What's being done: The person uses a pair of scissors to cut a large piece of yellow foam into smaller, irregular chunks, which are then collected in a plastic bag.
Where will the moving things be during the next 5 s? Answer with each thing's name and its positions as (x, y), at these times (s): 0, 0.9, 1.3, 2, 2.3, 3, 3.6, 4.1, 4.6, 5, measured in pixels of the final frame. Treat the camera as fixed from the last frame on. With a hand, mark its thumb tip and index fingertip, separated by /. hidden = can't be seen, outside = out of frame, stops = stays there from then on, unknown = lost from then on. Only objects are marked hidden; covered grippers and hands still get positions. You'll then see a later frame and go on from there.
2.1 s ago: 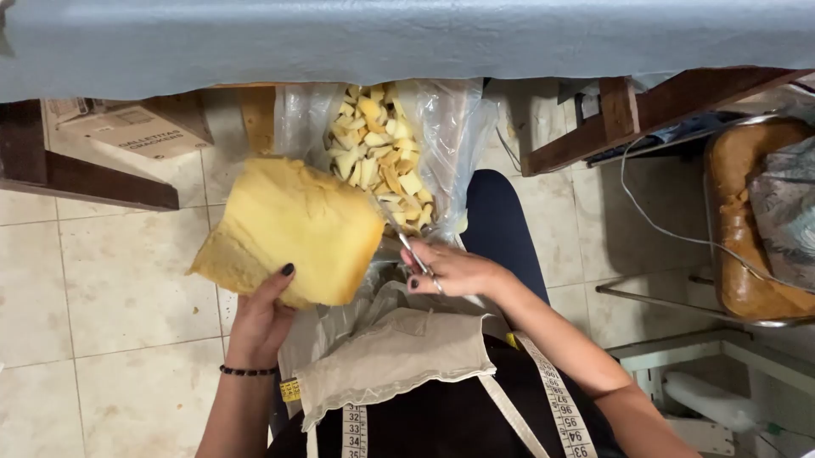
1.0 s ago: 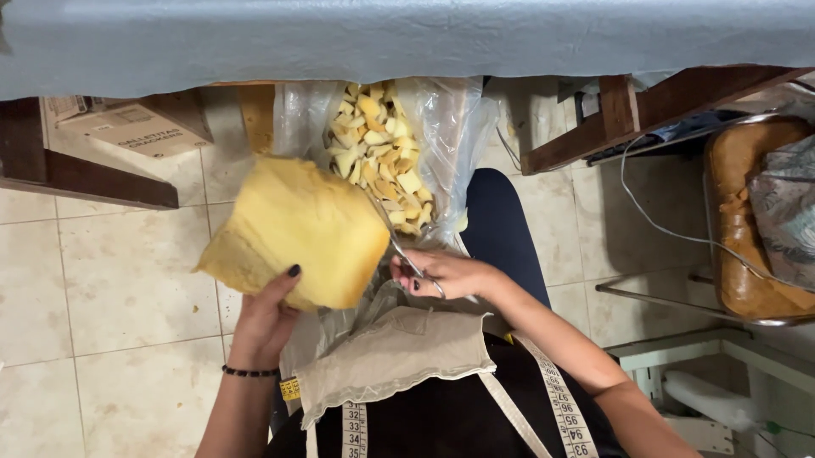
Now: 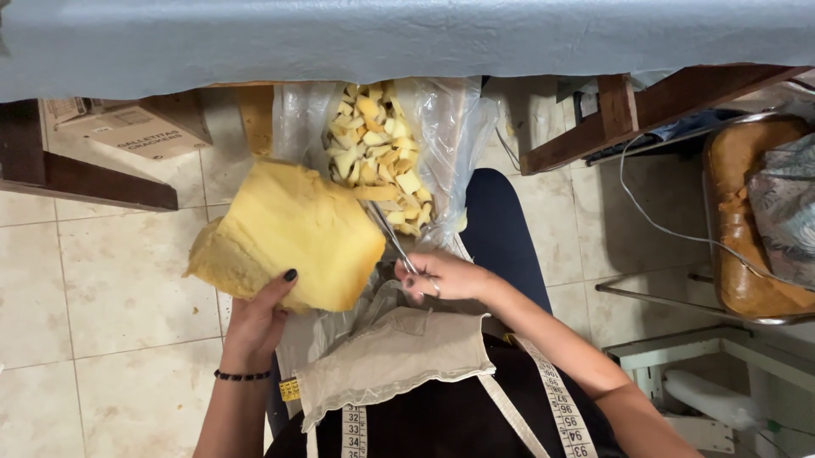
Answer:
large yellow foam piece: (294, 235) (280, 232) (360, 246) (343, 244) (322, 246) (321, 235) (331, 245) (314, 234) (355, 217) (367, 230)
metal scissors: (396, 242) (407, 231) (442, 192) (438, 195) (420, 219) (398, 225) (396, 235) (415, 221) (451, 197) (454, 192)
left hand: (295, 272)/(270, 240) (298, 271)/(265, 235) (317, 266)/(310, 248) (299, 247)/(276, 228) (252, 227)/(258, 210) (261, 216)/(258, 205) (282, 214)/(277, 205) (258, 213)/(254, 206) (377, 274)/(384, 277) (355, 270)/(320, 222)
right hand: (400, 281)/(403, 284) (416, 261)/(415, 272) (453, 220)/(432, 213) (412, 250)/(410, 220) (425, 285)/(416, 261) (398, 274)/(411, 268) (397, 285)/(413, 264) (414, 260)/(418, 252) (447, 207)/(425, 218) (415, 238)/(421, 221)

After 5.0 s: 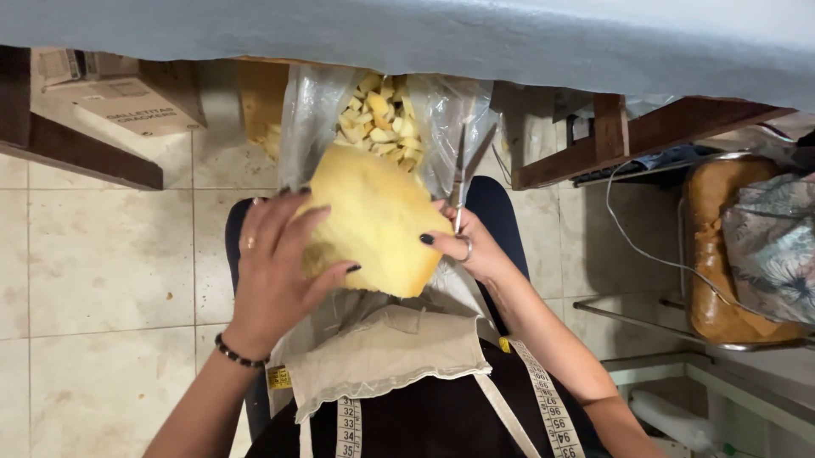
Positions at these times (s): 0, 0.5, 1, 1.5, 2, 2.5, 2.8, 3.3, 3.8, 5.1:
large yellow foam piece: (372, 221) (347, 260) (339, 250) (335, 245) (329, 248) (330, 245) (333, 245) (332, 244) (318, 247) (302, 230)
metal scissors: (458, 193) (440, 230) (414, 233) (413, 222) (409, 235) (407, 228) (405, 227) (413, 219) (406, 235) (388, 225)
left hand: (359, 259)/(330, 207) (382, 247)/(368, 212) (367, 226)/(363, 192) (362, 212)/(356, 187) (358, 218)/(357, 193) (354, 208)/(351, 189) (364, 215)/(363, 197) (357, 209)/(352, 192) (342, 205)/(333, 186) (313, 186)/(296, 169)
right hand: (417, 235)/(424, 219) (423, 263)/(422, 237) (411, 274)/(426, 253) (414, 262)/(433, 255) (410, 285)/(416, 247) (404, 271)/(426, 256) (401, 272)/(418, 249) (417, 258)/(433, 247) (404, 285)/(416, 254) (379, 268)/(399, 260)

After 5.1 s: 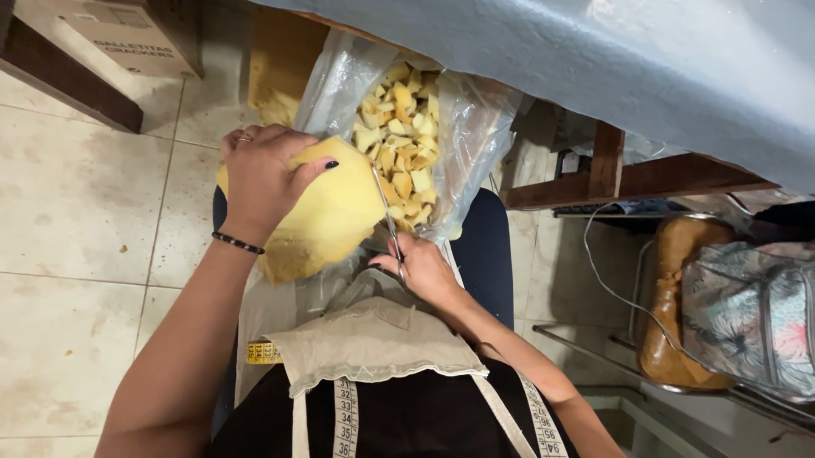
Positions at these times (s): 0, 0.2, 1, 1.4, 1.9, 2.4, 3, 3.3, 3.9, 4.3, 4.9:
large yellow foam piece: (312, 206) (313, 204) (327, 219) (337, 224) (332, 214) (327, 195) (327, 195) (327, 195) (323, 206) (282, 147) (210, 182)
metal scissors: (390, 219) (397, 219) (386, 242) (391, 234) (397, 220) (462, 232) (422, 193) (428, 194) (478, 235) (444, 245) (413, 250)
yellow-orange foam strip: hidden hidden hidden hidden hidden (405, 173) (422, 160) (410, 135) hidden hidden hidden
left hand: (331, 164)/(315, 143) (332, 162)/(318, 142) (339, 175)/(330, 154) (347, 186)/(340, 162) (393, 176)/(396, 151) (394, 161)/(396, 166) (418, 164)/(415, 155) (415, 147)/(408, 123) (338, 204)/(317, 149) (260, 153)/(218, 101) (163, 199)/(135, 173)
right hand: (374, 260)/(394, 255) (386, 261)/(402, 260) (373, 278)/(390, 273) (375, 267)/(396, 251) (381, 250)/(404, 246) (446, 258)/(446, 254) (406, 224)/(419, 228) (412, 224)/(421, 233) (450, 271)/(461, 268) (424, 283)/(447, 265) (410, 279)/(416, 257)

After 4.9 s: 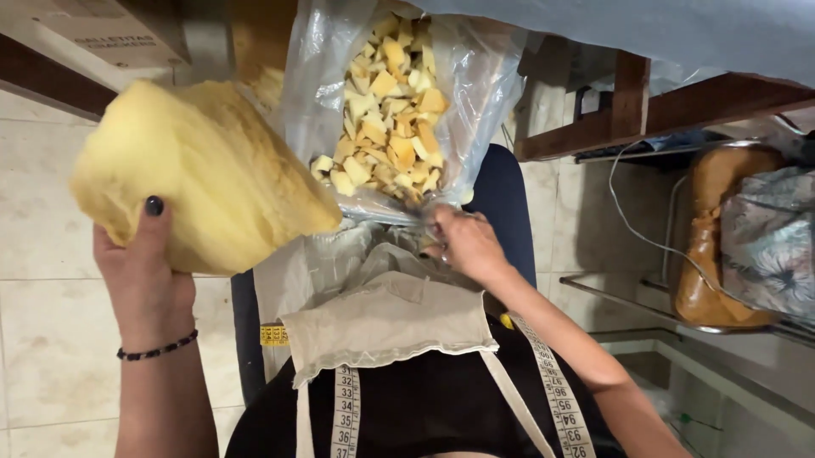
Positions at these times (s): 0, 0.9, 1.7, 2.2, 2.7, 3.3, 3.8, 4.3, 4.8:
large yellow foam piece: (204, 176) (270, 178) (270, 181) (278, 172) (303, 166) (311, 168) (308, 162) (296, 168) (309, 170)
metal scissors: (427, 219) (548, 157) (518, 179) (455, 163) (414, 188) (410, 175) (416, 177) (415, 172) (422, 169)
small pale foam chunk: (467, 196) (467, 196) (495, 202) hidden hidden hidden hidden hidden hidden
left hand: (156, 200)/(127, 175) (254, 206)/(213, 178) (253, 201)/(215, 177) (255, 199)/(223, 179) (277, 179)/(257, 166) (280, 178)/(271, 165) (300, 202)/(235, 169) (294, 208)/(244, 191) (304, 214)/(255, 187)
right hand: (427, 249)/(430, 225) (509, 198)/(523, 184) (501, 213)/(514, 202) (427, 195)/(439, 179) (396, 237)/(414, 205) (398, 214)/(420, 205) (406, 231)/(430, 195) (407, 218)/(426, 209) (410, 220)/(435, 196)

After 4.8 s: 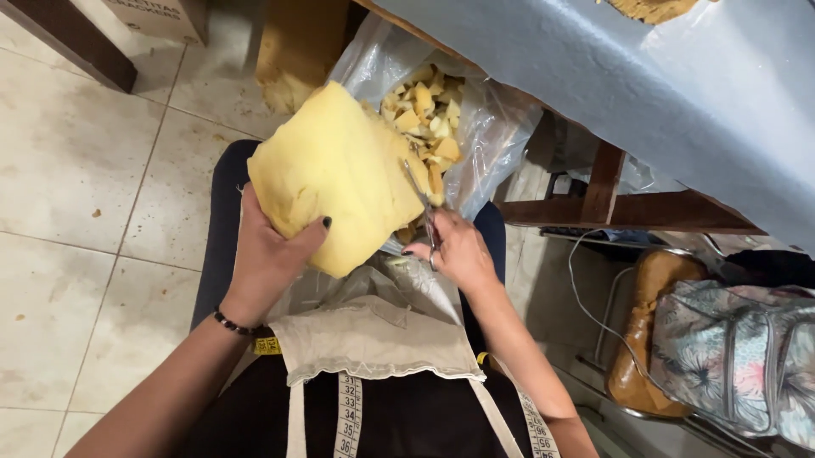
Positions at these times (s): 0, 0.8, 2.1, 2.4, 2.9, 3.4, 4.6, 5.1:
large yellow foam piece: (336, 178) (346, 192) (349, 195) (349, 214) (355, 213) (354, 210) (361, 224) (352, 222)
metal scissors: (427, 204) (426, 204) (431, 203) (434, 221) (423, 215) (454, 216) (455, 220) (423, 237)
left hand: (325, 218)/(279, 180) (337, 225)/(297, 183) (326, 229)/(299, 180) (322, 235)/(309, 174) (326, 224)/(316, 169) (330, 224)/(320, 168) (344, 237)/(342, 181) (341, 213)/(350, 163)
right hand: (406, 248)/(432, 231) (402, 250)/(430, 224) (412, 247)/(432, 244) (425, 271)/(425, 246) (408, 258)/(427, 254) (431, 259)/(442, 236) (440, 263)/(448, 246) (415, 296)/(432, 250)

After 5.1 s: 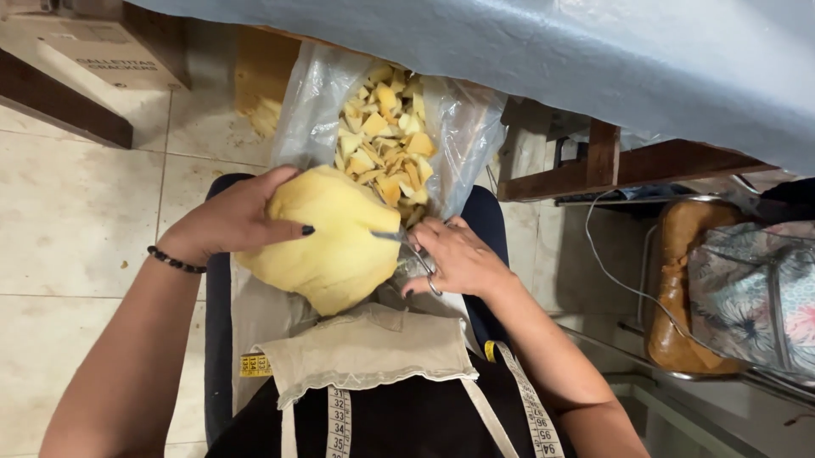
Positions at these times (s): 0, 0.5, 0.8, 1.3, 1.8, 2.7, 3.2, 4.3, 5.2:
large yellow foam piece: (323, 239) (322, 216) (321, 209) (299, 201) (335, 243) (325, 245) (317, 245) (315, 245) (329, 251)
metal scissors: (405, 239) (401, 224) (406, 215) (455, 222) (433, 214) (401, 229) (415, 220) (425, 220) (395, 232)
left hand: (308, 234)/(312, 181) (366, 237)/(352, 180) (353, 269)/(367, 203) (285, 280)/(263, 180) (322, 250)/(289, 191) (304, 241)/(289, 209) (300, 240)/(285, 203) (296, 242)/(287, 203) (321, 247)/(313, 215)
right hand: (405, 299)/(417, 251) (392, 265)/(413, 251) (395, 259)/(412, 255) (425, 254)/(432, 233) (402, 255)/(410, 228) (394, 267)/(416, 254) (409, 266)/(423, 260) (415, 269)/(426, 260) (390, 271)/(416, 254)

